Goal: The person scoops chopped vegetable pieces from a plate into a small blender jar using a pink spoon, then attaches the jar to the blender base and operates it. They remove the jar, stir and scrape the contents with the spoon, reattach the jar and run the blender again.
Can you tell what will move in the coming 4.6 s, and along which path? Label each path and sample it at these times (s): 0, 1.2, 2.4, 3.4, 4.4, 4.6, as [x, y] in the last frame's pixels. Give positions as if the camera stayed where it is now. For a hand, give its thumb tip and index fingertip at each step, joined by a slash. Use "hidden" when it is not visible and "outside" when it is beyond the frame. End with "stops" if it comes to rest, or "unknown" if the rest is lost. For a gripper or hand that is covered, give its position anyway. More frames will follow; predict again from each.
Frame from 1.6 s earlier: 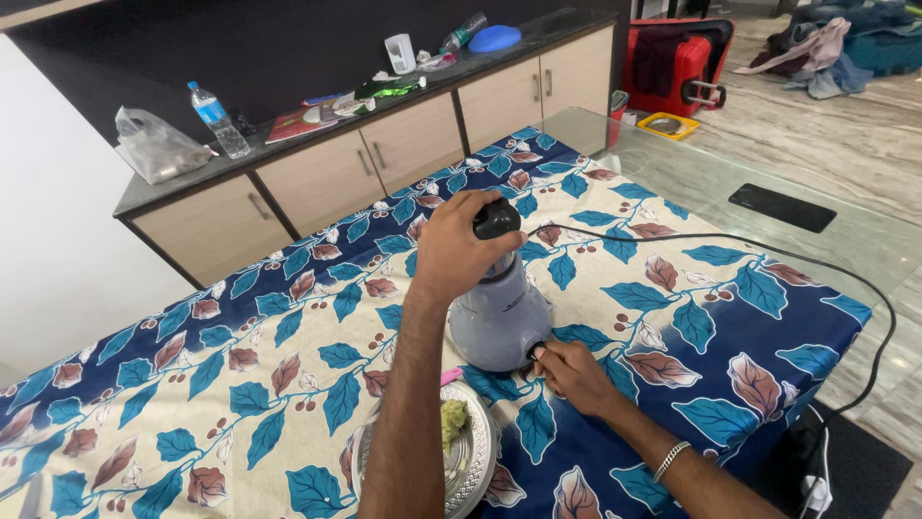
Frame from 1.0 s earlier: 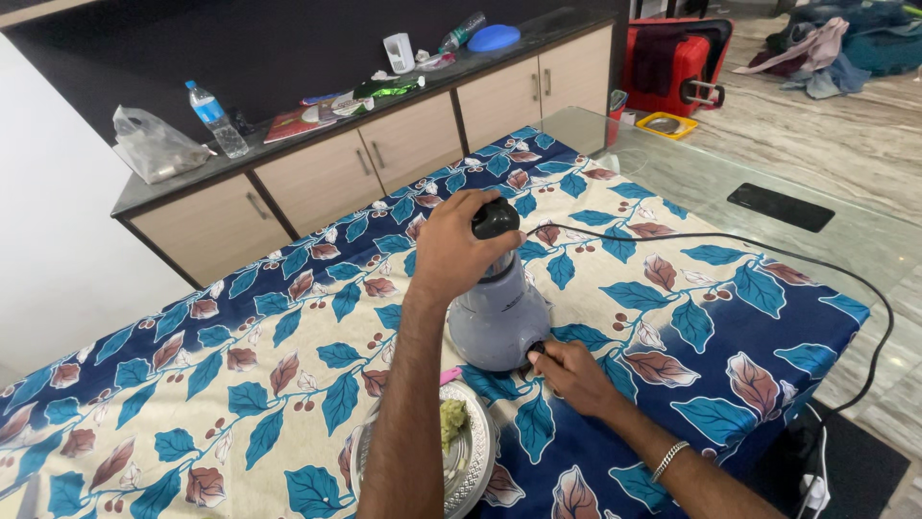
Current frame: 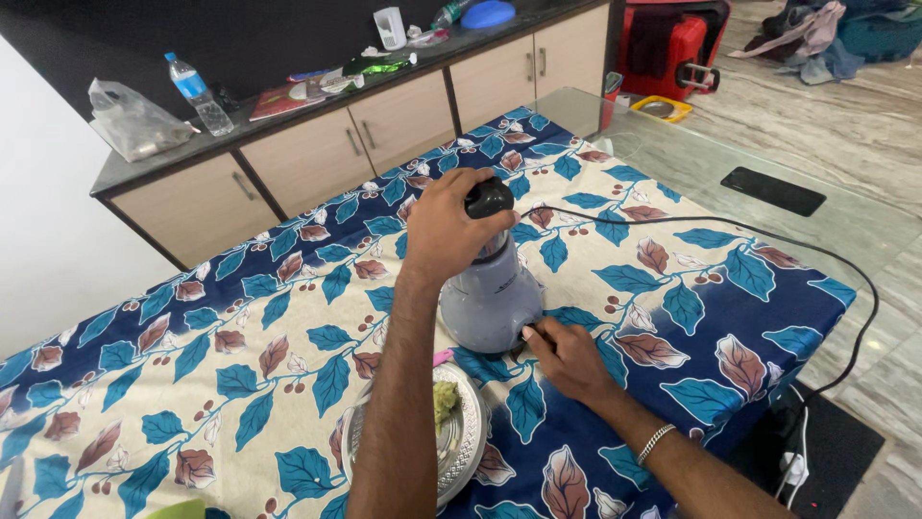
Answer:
right hand: [527, 333]/[537, 342] [528, 337]/[539, 342] [527, 341]/[537, 340] [526, 342]/[538, 336] [512, 345]/[543, 307] [514, 346]/[539, 311]

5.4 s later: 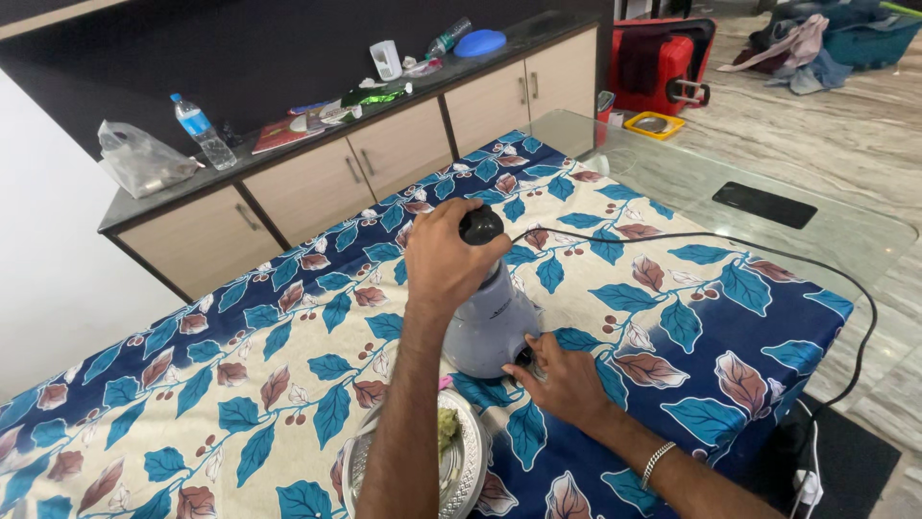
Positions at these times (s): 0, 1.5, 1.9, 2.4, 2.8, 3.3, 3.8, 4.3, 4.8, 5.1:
small steel blender jar: [487, 268] [463, 266] [458, 255] [424, 314] [424, 414] [416, 428] hidden hidden hidden [364, 438]
black blender jar lid: [477, 226] [459, 232] [454, 219] [421, 280] [421, 382] [414, 396] [386, 416] [363, 421] [351, 416] [372, 392]
left hand: [502, 241]/[479, 206] [506, 261]/[468, 233] [498, 244]/[463, 217] [468, 307]/[427, 269] [457, 416]/[427, 366] [449, 429]/[423, 378] [419, 434]/[400, 391] [389, 439]/[374, 403] [391, 437]/[361, 403] [395, 455]/[351, 399]
right hand: [508, 372]/[536, 352] [507, 372]/[532, 342] [508, 371]/[534, 344] [507, 371]/[533, 338] [511, 370]/[535, 338] [494, 383]/[499, 346] [362, 464]/[360, 393] [350, 467]/[333, 414] [336, 465]/[319, 414] [356, 411]/[340, 376]

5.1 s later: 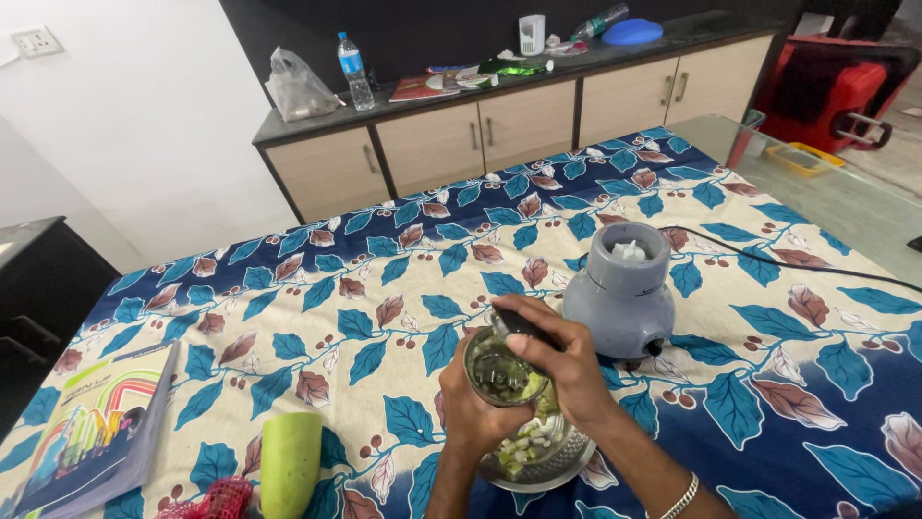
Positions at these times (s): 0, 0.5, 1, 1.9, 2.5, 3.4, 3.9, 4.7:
small steel blender jar: [503, 372] [498, 372] [500, 377] [495, 369] [503, 363] [497, 361] [492, 358] [488, 354]
black blender jar lid: [527, 330] [560, 313] [590, 299] [603, 327] [592, 349] [618, 372] [642, 406] [641, 410]
left hand: [531, 396]/[496, 333] [531, 395]/[495, 334] [538, 399]/[482, 330] [535, 394]/[479, 323] [537, 389]/[483, 319] [531, 386]/[478, 320] [531, 383]/[473, 319] [527, 378]/[466, 319]
right hand: [514, 342]/[494, 308] [584, 304]/[526, 286] [621, 292]/[543, 276] [632, 303]/[566, 294] [619, 322]/[575, 318] [655, 349]/[633, 346] [679, 377]/[658, 374] [553, 369]/[535, 356]

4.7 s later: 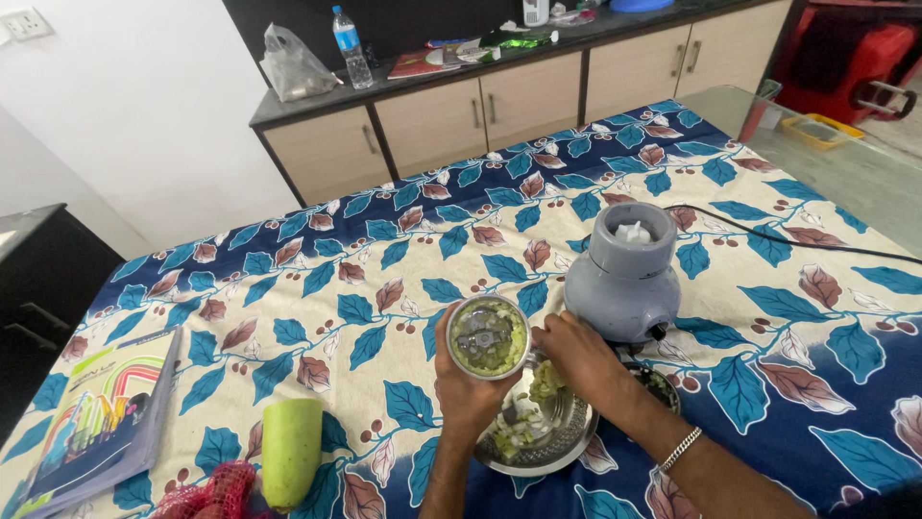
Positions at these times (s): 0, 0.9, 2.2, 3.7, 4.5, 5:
small steel blender jar: [487, 339] [492, 335] [499, 346] [514, 357] stops
pink-handled knife: hidden [554, 306] [512, 383] [568, 359] [546, 367] [543, 329]
left hand: [528, 362]/[464, 302] [528, 350]/[460, 299] [536, 374]/[483, 305] [546, 380]/[498, 311] [547, 380]/[503, 309] [554, 385]/[508, 311]
right hand: [555, 352]/[537, 339] [575, 302]/[575, 294] [580, 407]/[529, 392] [606, 339]/[594, 331] [607, 386]/[572, 359] [596, 345]/[575, 328]

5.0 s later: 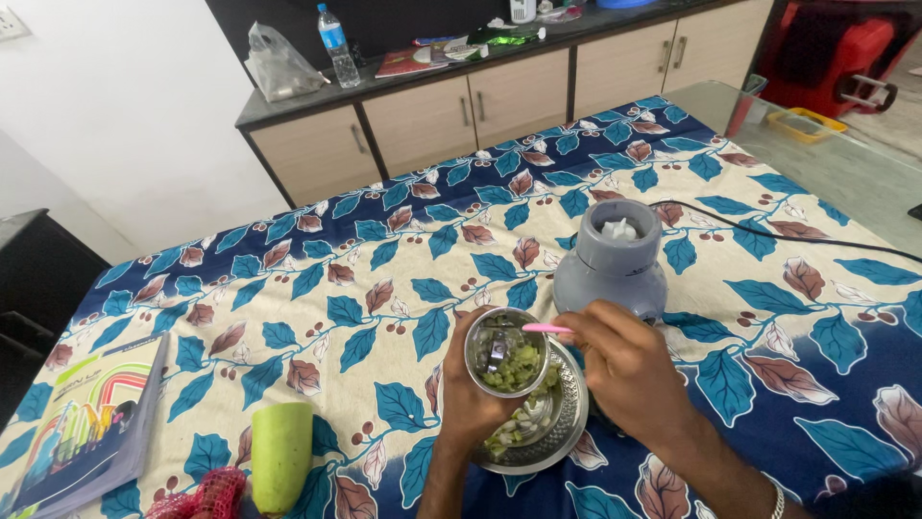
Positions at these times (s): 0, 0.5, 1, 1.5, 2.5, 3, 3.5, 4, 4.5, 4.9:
small steel blender jar: [506, 353] [503, 353] [500, 351] [501, 351] [495, 345] [471, 336] [495, 348] [494, 362] stops
black blender jar lid: [625, 402] [625, 402] [625, 402] [625, 402] [625, 402] [625, 402] [634, 395] [626, 375] [486, 340] [463, 338]
pink-handled knife: [529, 327] [531, 329] [520, 358] [519, 341] [685, 360] [719, 376] [643, 398] [650, 367] [522, 331] [512, 325]
left hand: [542, 383]/[495, 311] [537, 375]/[491, 310] [534, 374]/[485, 307] [533, 374]/[486, 309] [530, 367]/[473, 305] [515, 358]/[461, 311] [532, 389]/[487, 323] [516, 414]/[493, 330] [503, 410]/[453, 294] [510, 383]/[441, 287]
right hand: [582, 342]/[562, 326] [585, 344]/[563, 328] [577, 355]/[551, 340] [569, 351]/[544, 337] [726, 323]/[712, 321] [692, 372]/[688, 377] [627, 450]/[644, 342] [614, 429]/[645, 301] [487, 398]/[511, 257] [470, 391]/[501, 259]

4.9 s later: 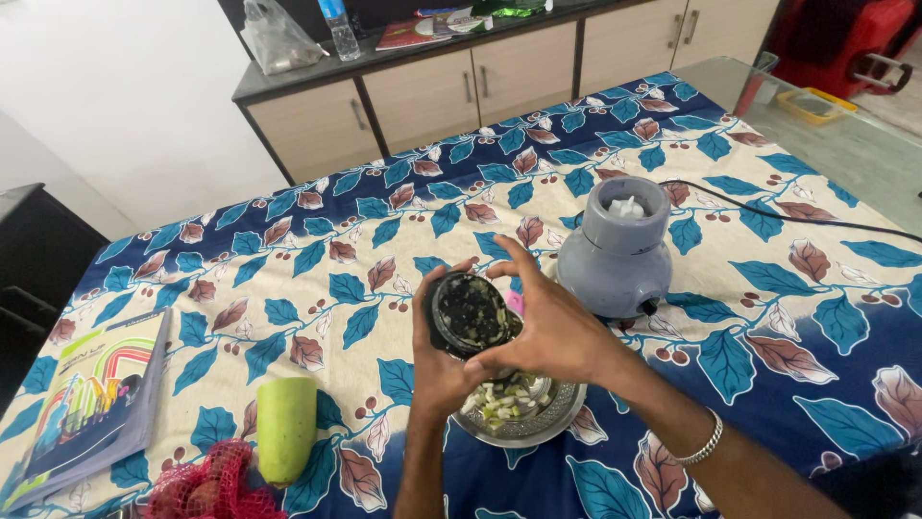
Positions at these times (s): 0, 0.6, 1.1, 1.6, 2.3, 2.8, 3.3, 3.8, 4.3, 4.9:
black blender jar lid: [468, 313] [453, 316] [461, 318] [454, 318] [453, 321] [460, 322] [461, 327] stops
pink-handled knife: [516, 304] [525, 260] [485, 290] [487, 358] [497, 350] [531, 365] [533, 365] [529, 380] [524, 375] [537, 318]
left hand: [514, 362]/[445, 265] [495, 355]/[427, 274] [496, 351]/[437, 279] [503, 349]/[431, 283] [498, 348]/[437, 282] [492, 349]/[446, 284] [488, 372]/[456, 276] [479, 380]/[467, 279] [475, 381]/[458, 275] [466, 391]/[469, 280]
right hand: [473, 370]/[506, 237] [557, 249]/[542, 249] [502, 303]/[488, 289] [535, 364]/[498, 361] [529, 364]/[513, 344] [548, 384]/[533, 362] [558, 387]/[545, 366] [554, 412]/[544, 383] [545, 405]/[540, 372] [583, 347]/[553, 316]

